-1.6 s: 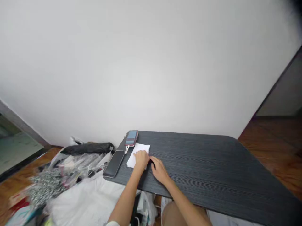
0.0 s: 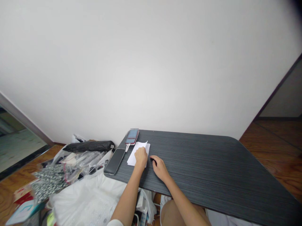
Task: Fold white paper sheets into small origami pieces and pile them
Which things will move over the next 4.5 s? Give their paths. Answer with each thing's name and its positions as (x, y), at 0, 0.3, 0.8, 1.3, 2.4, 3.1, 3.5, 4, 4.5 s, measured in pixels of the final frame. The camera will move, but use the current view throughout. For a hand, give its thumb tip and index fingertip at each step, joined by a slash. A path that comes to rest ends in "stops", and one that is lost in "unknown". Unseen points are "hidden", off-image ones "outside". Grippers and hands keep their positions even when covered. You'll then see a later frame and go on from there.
white paper sheet: (138, 149) (154, 142) (176, 142) (179, 142) (176, 141) (180, 150) stops
left hand: (144, 151)/(143, 151) (152, 145)/(151, 147) (170, 137)/(170, 140) (171, 138)/(172, 141) (170, 136)/(174, 139) (177, 145)/(181, 145) (177, 141)/(175, 137) (176, 140)/(176, 139) (176, 139)/(176, 140)
right hand: (154, 161)/(149, 157) (155, 159)/(150, 155) (180, 141)/(177, 141) (183, 141)/(180, 141) (186, 143)/(180, 138) (182, 143)/(180, 141) (184, 140)/(184, 141) (184, 140)/(184, 140) (184, 140)/(183, 137)

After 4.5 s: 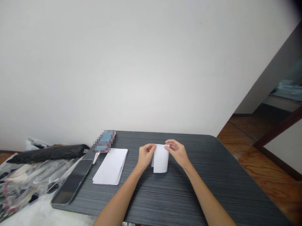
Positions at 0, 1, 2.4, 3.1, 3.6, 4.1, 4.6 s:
white paper sheet: (161, 158) (159, 155) (159, 145) (162, 158) (167, 150) (162, 153) (163, 151)
left hand: (156, 146)/(157, 146) (152, 144)/(153, 144) (149, 141)/(150, 142) (159, 150)/(160, 152) (143, 141)/(145, 143) (157, 147)/(158, 147) (157, 147)/(156, 146)
right hand: (166, 147)/(165, 143) (164, 151)/(161, 153) (168, 145)/(167, 147) (164, 151)/(161, 152) (176, 145)/(173, 145) (165, 148)/(165, 140) (167, 150)/(163, 145)

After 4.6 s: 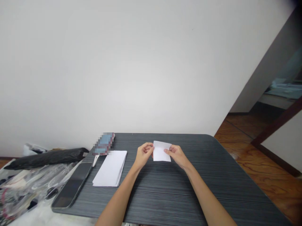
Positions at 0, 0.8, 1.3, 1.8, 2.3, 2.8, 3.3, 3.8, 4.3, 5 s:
white paper sheet: (161, 151) (163, 154) (164, 156) (164, 158) (164, 157) (164, 157) (166, 158) (163, 152) stops
left hand: (155, 148)/(155, 147) (156, 147)/(157, 149) (157, 149)/(158, 153) (158, 152)/(158, 154) (158, 151)/(160, 154) (156, 152)/(158, 158) (160, 159)/(162, 156) (158, 152)/(159, 151) (159, 152)/(160, 149) (159, 151)/(159, 146)
right hand: (165, 150)/(161, 146) (167, 150)/(163, 150) (167, 151)/(164, 153) (164, 151)/(163, 153) (165, 148)/(164, 152) (167, 148)/(166, 152) (165, 149)/(163, 152) (165, 149)/(165, 151) (165, 149)/(169, 151) (164, 151)/(168, 137)

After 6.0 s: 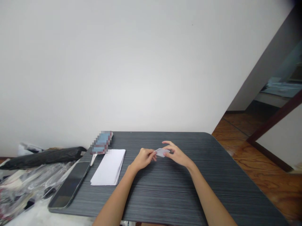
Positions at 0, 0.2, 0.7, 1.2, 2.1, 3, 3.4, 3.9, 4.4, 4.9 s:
white paper sheet: (161, 152) (162, 155) (162, 156) (164, 157) (167, 154) (162, 157) (159, 159) (161, 160) (159, 154) (158, 152)
left hand: (156, 153)/(158, 159) (159, 153)/(160, 160) (155, 148)/(159, 161) (157, 153)/(159, 158) (153, 149)/(157, 151) (159, 152)/(158, 151) (158, 154)/(158, 151) (161, 165)/(161, 158) (159, 158)/(160, 156) (158, 156)/(160, 153)
right hand: (163, 153)/(161, 152) (163, 152)/(162, 157) (164, 153)/(159, 151) (165, 153)/(162, 155) (166, 149)/(164, 151) (160, 152)/(162, 151) (159, 154)/(159, 153) (159, 154)/(159, 156) (161, 159)/(158, 157) (161, 153)/(157, 154)

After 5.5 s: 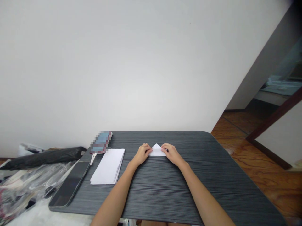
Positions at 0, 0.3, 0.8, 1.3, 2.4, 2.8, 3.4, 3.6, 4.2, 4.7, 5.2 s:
left hand: (152, 150)/(153, 152) (151, 149)/(152, 149) (152, 149)/(155, 148) (157, 156)/(158, 153) (152, 150)/(153, 150) (153, 154)/(154, 155) (152, 150)/(154, 149) (152, 150)/(155, 150) (156, 157)/(159, 155) (150, 155)/(154, 153) (150, 151)/(153, 147)
right hand: (162, 149)/(161, 152) (163, 149)/(163, 151) (164, 151)/(158, 148) (160, 156)/(156, 151) (164, 152)/(163, 151) (165, 153)/(163, 155) (164, 151)/(161, 149) (164, 151)/(163, 148) (163, 157)/(159, 153) (164, 151)/(164, 146) (161, 154)/(162, 148)

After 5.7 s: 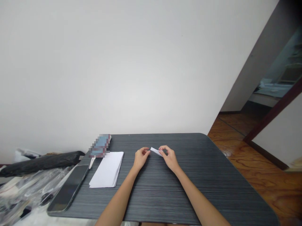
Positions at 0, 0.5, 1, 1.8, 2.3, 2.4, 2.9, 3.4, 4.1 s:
right hand: (161, 151)/(160, 152) (158, 153)/(159, 153) (165, 152)/(162, 146) (166, 153)/(163, 152) (168, 150)/(166, 146) (168, 149)/(166, 147) (168, 149)/(166, 146) (167, 150)/(167, 149) (165, 153)/(164, 154)

